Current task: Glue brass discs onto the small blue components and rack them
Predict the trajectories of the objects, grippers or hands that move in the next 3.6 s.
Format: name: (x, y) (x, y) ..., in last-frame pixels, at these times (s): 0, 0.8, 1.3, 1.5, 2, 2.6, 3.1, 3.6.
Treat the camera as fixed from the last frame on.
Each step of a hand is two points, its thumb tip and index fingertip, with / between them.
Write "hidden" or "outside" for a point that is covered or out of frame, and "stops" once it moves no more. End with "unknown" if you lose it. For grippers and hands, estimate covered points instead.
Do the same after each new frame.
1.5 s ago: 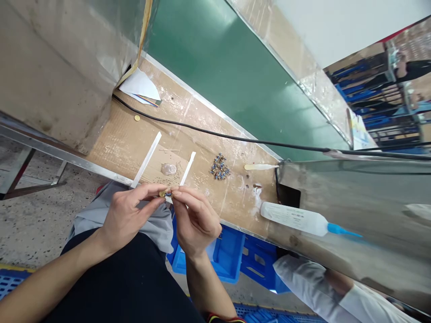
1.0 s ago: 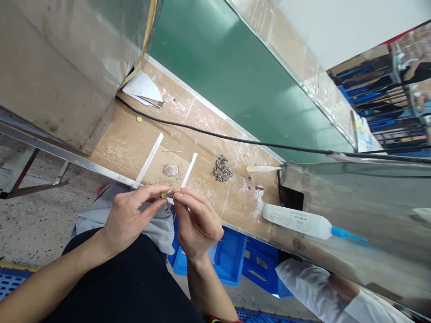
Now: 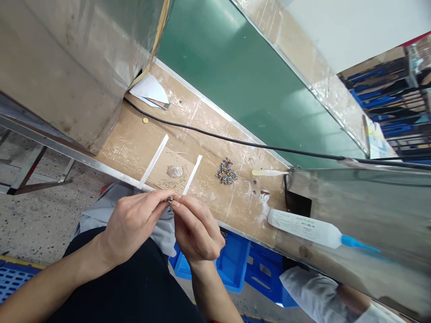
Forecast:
small brass disc: (169, 199) (176, 200) (180, 201) (183, 201) (190, 202) hidden hidden hidden
small blue component: (170, 201) (170, 209) (180, 209) (183, 209) (190, 210) hidden hidden hidden
left hand: (167, 201)/(176, 195) (167, 204)/(178, 202) (174, 203)/(181, 200) (175, 203)/(185, 202) (182, 203)/(192, 205) (202, 214)/(192, 205) (194, 225)/(188, 212) (189, 227)/(184, 216)
right hand: (174, 208)/(175, 204) (169, 220)/(167, 220) (184, 204)/(185, 201) (187, 203)/(188, 203) (192, 204)/(196, 205) (199, 220)/(202, 218) (209, 229)/(206, 232) (198, 227)/(197, 228)

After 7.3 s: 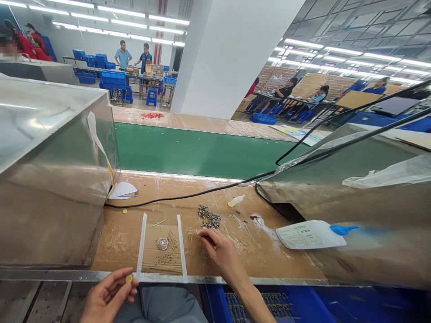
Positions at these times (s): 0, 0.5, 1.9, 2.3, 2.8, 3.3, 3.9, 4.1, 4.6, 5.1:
small brass disc: hidden (140, 261) (142, 263) (142, 264) (142, 263) (142, 264) (142, 264) (142, 264) (146, 269) (161, 278)
small blue component: (200, 234) (173, 247) (165, 248) (165, 247) (164, 247) (170, 246) (168, 245) (170, 245) (194, 236) (166, 273)
right hand: (203, 236)/(199, 239) (179, 248)/(175, 246) (169, 245)/(165, 246) (170, 245)/(166, 246) (169, 245)/(165, 246) (176, 244)/(171, 245) (175, 246)/(169, 244) (176, 247)/(170, 245) (196, 240)/(192, 236) (174, 275)/(168, 271)

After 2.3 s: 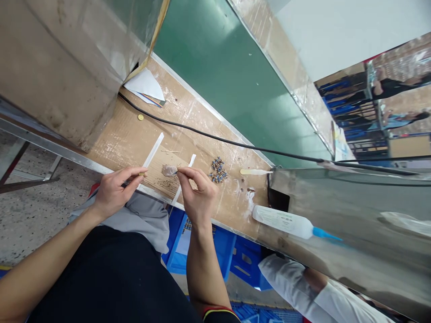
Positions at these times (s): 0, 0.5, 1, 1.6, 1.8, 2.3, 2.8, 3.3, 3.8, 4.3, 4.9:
small brass disc: (142, 174) (142, 174) (143, 175) (142, 174) (142, 174) (145, 180) (164, 196) (166, 195) (160, 199) (154, 192) (153, 191)
small blue component: (174, 171) (174, 170) (181, 173) (180, 171) (181, 172) (229, 178) (177, 196) (181, 197) (202, 193) (182, 172) (177, 171)
left hand: (142, 177)/(147, 170) (142, 177)/(147, 170) (142, 177)/(147, 171) (141, 177)/(147, 171) (142, 177)/(148, 171) (149, 183)/(150, 174) (165, 201)/(170, 189) (164, 197)/(168, 191) (161, 201)/(162, 200) (160, 194)/(160, 191) (158, 195)/(159, 187)
right hand: (182, 172)/(176, 171) (181, 171)/(176, 171) (189, 174)/(184, 173) (186, 175)/(180, 171) (187, 176)/(181, 171) (226, 182)/(229, 178) (183, 200)/(185, 198) (186, 201)/(189, 200) (205, 193)/(205, 190) (189, 178)/(184, 174) (184, 176)/(177, 172)

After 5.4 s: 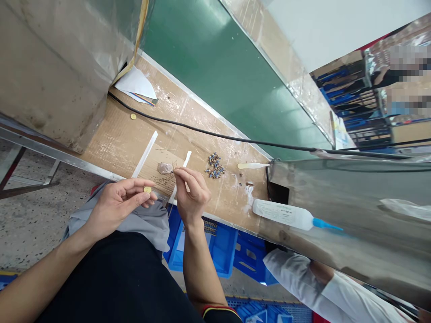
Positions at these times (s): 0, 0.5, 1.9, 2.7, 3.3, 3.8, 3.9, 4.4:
small brass disc: (147, 189) (147, 190) (157, 195) (156, 197) (155, 202) (158, 205) (158, 205) (160, 202)
small blue component: (172, 171) (178, 172) (167, 197) (161, 198) (158, 202) (159, 211) stops
left hand: (154, 192)/(155, 184) (155, 194)/(155, 185) (160, 200)/(164, 188) (156, 202)/(166, 190) (155, 205)/(166, 195) (154, 209)/(163, 206) (154, 209)/(163, 206) (155, 205)/(162, 200)
right hand: (179, 175)/(173, 171) (186, 176)/(180, 173) (175, 200)/(175, 198) (167, 200)/(165, 198) (165, 210)/(162, 208) (163, 221)/(163, 221) (162, 220)/(162, 221) (165, 204)/(163, 200)

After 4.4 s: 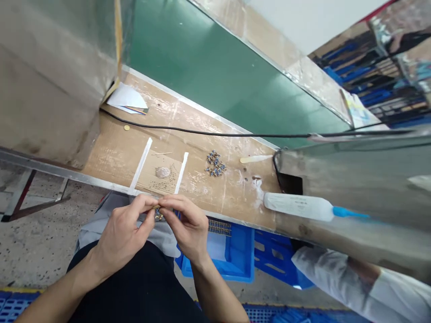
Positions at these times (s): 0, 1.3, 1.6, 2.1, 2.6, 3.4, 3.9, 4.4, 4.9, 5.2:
small brass disc: (158, 206) (175, 212) (170, 212) (170, 212) hidden hidden hidden hidden hidden hidden
small blue component: (158, 214) (175, 219) (171, 218) (171, 219) hidden hidden hidden hidden hidden hidden
left hand: (154, 210)/(160, 204) (168, 212)/(169, 216) (162, 212)/(165, 216) (164, 213)/(166, 218) (188, 224)/(181, 227) (199, 240)/(188, 237) (196, 240)/(189, 240) (183, 233)/(179, 234) (149, 215)/(149, 216) (144, 211)/(145, 212)
right hand: (164, 208)/(161, 204) (182, 215)/(179, 214) (177, 214)/(174, 214) (176, 216)/(173, 213) (191, 234)/(193, 229) (205, 224)/(204, 227) (208, 225)/(207, 230) (250, 222)/(240, 227) (167, 152)/(163, 157) (168, 149)/(165, 155)

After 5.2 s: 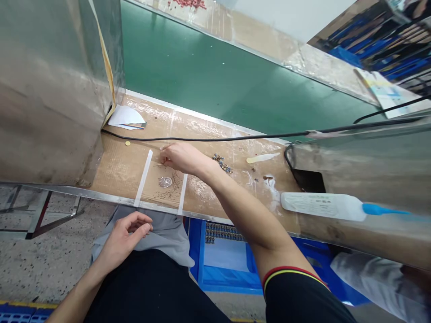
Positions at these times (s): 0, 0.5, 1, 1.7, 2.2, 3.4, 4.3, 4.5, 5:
wooden toothpick: (158, 162) (162, 162) (176, 162) (177, 185) (176, 185) (184, 185) (173, 185) stops
left hand: (150, 223)/(152, 224) (153, 191)/(159, 185) (154, 190)/(159, 185) (163, 189)/(161, 181) (167, 186)/(165, 180) stops
right hand: (169, 159)/(167, 165) (167, 160)/(166, 163) (178, 164)/(179, 169) (182, 187)/(182, 193) (180, 187)/(181, 195) (189, 186)/(188, 189) (177, 193)/(175, 190) (176, 194)/(173, 190) (174, 191)/(172, 190)

